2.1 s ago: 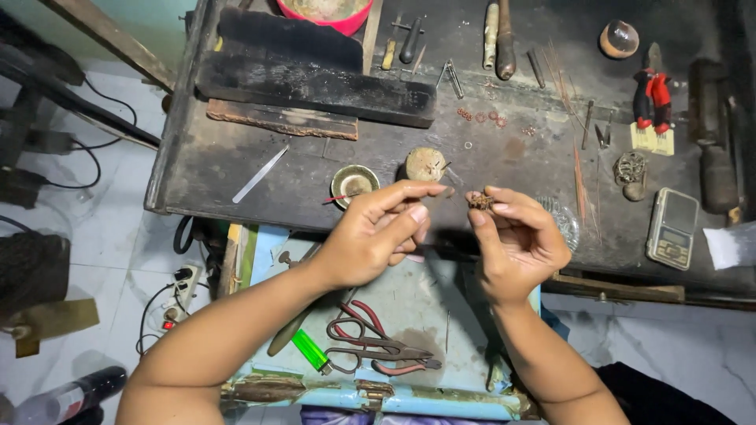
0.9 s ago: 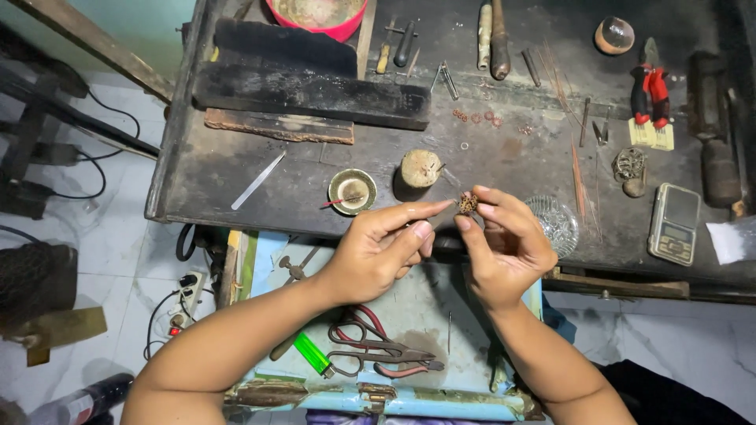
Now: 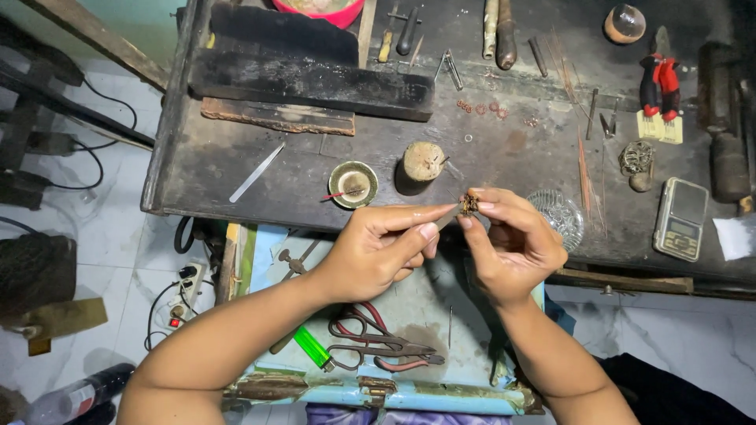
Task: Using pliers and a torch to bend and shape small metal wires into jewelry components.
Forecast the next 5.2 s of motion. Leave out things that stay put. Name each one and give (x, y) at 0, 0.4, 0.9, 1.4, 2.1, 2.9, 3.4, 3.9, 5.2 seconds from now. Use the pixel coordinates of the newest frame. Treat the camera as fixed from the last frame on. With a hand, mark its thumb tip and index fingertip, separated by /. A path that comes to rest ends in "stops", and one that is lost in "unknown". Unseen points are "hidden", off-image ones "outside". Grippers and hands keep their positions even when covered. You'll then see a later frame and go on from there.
flat metal hand file: (442, 221) (441, 220) (441, 209) (438, 219) (430, 237) (437, 219) stops
right hand: (461, 215)/(483, 208) (463, 214)/(481, 210) (468, 210)/(495, 199) (467, 210)/(493, 206) (454, 214)/(478, 214) (464, 211)/(484, 218) (469, 208)/(485, 211) (469, 210)/(485, 215) (462, 210)/(476, 217)

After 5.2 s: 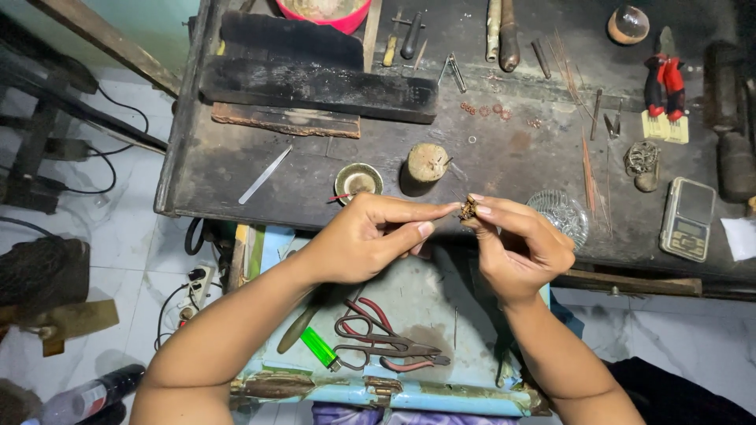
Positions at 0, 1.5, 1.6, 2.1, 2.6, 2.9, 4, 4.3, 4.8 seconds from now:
flat metal hand file: (437, 216) (430, 240) (431, 240) (435, 218) (437, 210) (437, 208) (439, 222) (440, 216) (442, 226)
left hand: (434, 224)/(461, 203) (433, 222)/(451, 192) (434, 223)/(451, 193) (434, 225)/(451, 195) (430, 220)/(451, 194) (429, 218)/(452, 191) (437, 228)/(465, 205) (428, 226)/(455, 204) (439, 232)/(464, 210)
right hand: (464, 209)/(478, 216) (461, 210)/(479, 212) (460, 210)/(477, 212) (466, 209)/(481, 213) (470, 207)/(481, 210) (464, 206)/(485, 202) (466, 212)/(484, 222) (470, 213)/(489, 218) (468, 211)/(485, 225)

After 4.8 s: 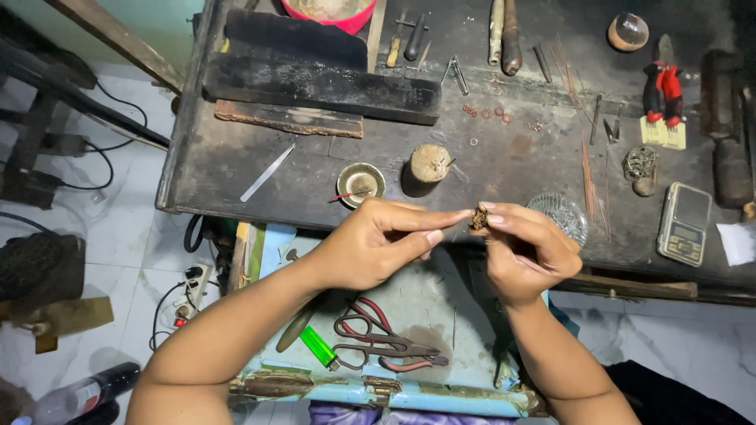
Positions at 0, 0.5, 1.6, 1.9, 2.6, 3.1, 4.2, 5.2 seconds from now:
small ornate filigree jewelry piece: (480, 220) (476, 220) (482, 209) (481, 205) (474, 202) (471, 205) (476, 205) (476, 217)
flat metal hand file: (446, 227) (442, 228) (447, 209) (446, 207) (431, 236) (433, 243) (446, 205) (445, 221)
left hand: (443, 233)/(468, 211) (438, 234)/(467, 214) (435, 224)/(462, 197) (434, 221)/(460, 193) (437, 224)/(457, 191) (439, 226)/(456, 197) (435, 219)/(458, 194) (440, 228)/(468, 210)
right hand: (471, 212)/(487, 226) (472, 209)/(485, 227) (476, 215)/(513, 211) (480, 217)/(497, 210) (474, 210)/(498, 205) (461, 212)/(483, 217) (473, 211)/(487, 207) (470, 212)/(485, 225)

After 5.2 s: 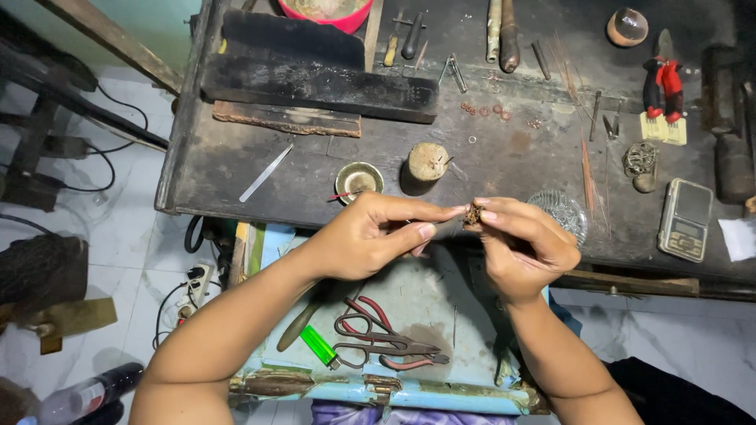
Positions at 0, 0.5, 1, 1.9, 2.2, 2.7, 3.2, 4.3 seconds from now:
flat metal hand file: (441, 220) (442, 224) (441, 223) (437, 218) (434, 235) (434, 237) (441, 214) (445, 221)
right hand: (467, 211)/(482, 223) (468, 213)/(484, 227) (462, 212)/(477, 226) (477, 216)/(504, 208) (461, 215)/(483, 212) (457, 211)/(477, 216) (469, 212)/(487, 217) (474, 212)/(491, 222)

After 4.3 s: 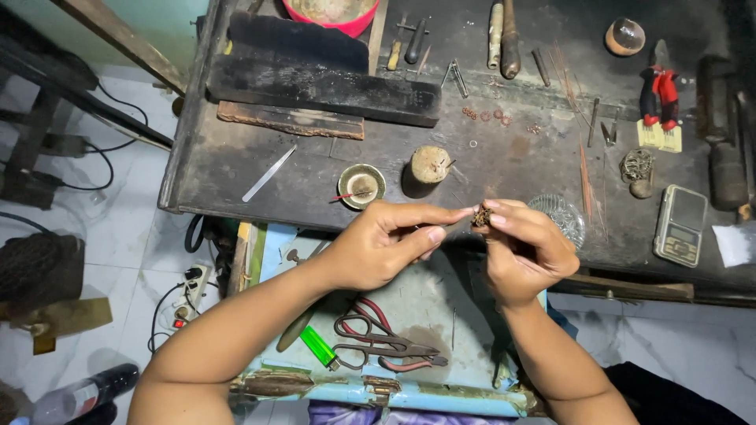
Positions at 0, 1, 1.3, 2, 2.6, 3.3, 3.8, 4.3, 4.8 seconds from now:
small ornate filigree jewelry piece: (482, 216) (478, 223) (487, 211) (469, 223) (459, 237) (462, 230) (483, 223) (478, 228) (476, 224)
flat metal hand file: (449, 223) (440, 229) (438, 196) (411, 224) (405, 245) (399, 240) hidden hidden hidden
left hand: (445, 228)/(469, 209) (440, 236)/(466, 220) (423, 209)/(447, 186) (446, 234)/(448, 216) (444, 234)/(444, 237) (441, 239)/(445, 225) (438, 227)/(462, 223) (436, 229)/(458, 226) (429, 230)/(454, 223)
right hand: (477, 215)/(493, 225) (471, 215)/(487, 230) (483, 219)/(501, 212) (458, 233)/(489, 229) (451, 249)/(476, 248) (464, 242)/(486, 229) (490, 231)/(498, 217) (482, 236)/(493, 227) (481, 231)/(489, 226)

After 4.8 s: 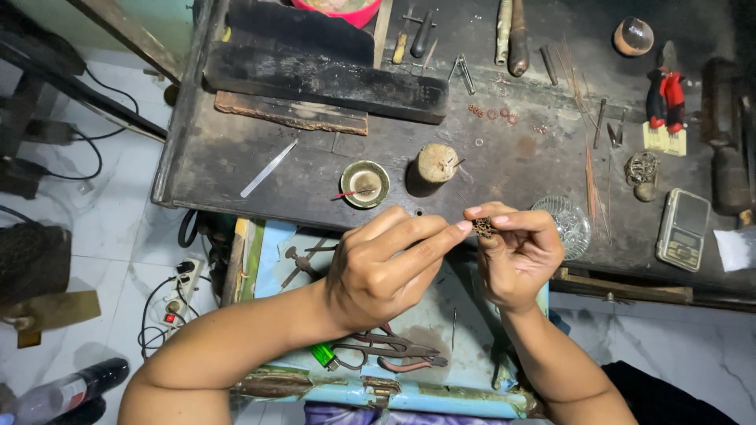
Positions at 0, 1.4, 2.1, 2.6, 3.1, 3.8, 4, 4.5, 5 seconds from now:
small ornate filigree jewelry piece: (483, 226) (506, 179) (498, 181) (492, 192) (496, 193) (486, 203) (484, 207) (482, 212) (480, 217)
flat metal hand file: hidden (384, 272) (368, 249) stops
red-handled needle-nose pliers: (385, 331) (385, 331) (385, 331) (393, 303) (597, 396) hidden hidden hidden hidden
left hand: (440, 234)/(467, 227) (415, 306)/(433, 305) (416, 321)/(417, 323) (424, 358)/(394, 332) (440, 377)/(436, 363) (460, 264)/(484, 259) (460, 264)/(478, 258) (457, 264)/(474, 262) (455, 266)/(466, 270)
right hand: (489, 233)/(497, 228) (510, 189)/(522, 176) (505, 189)/(512, 175) (498, 200)/(504, 186) (502, 203)/(516, 183) (493, 213)/(502, 197) (492, 216)/(501, 207) (489, 221)/(498, 214) (487, 229)/(496, 222)

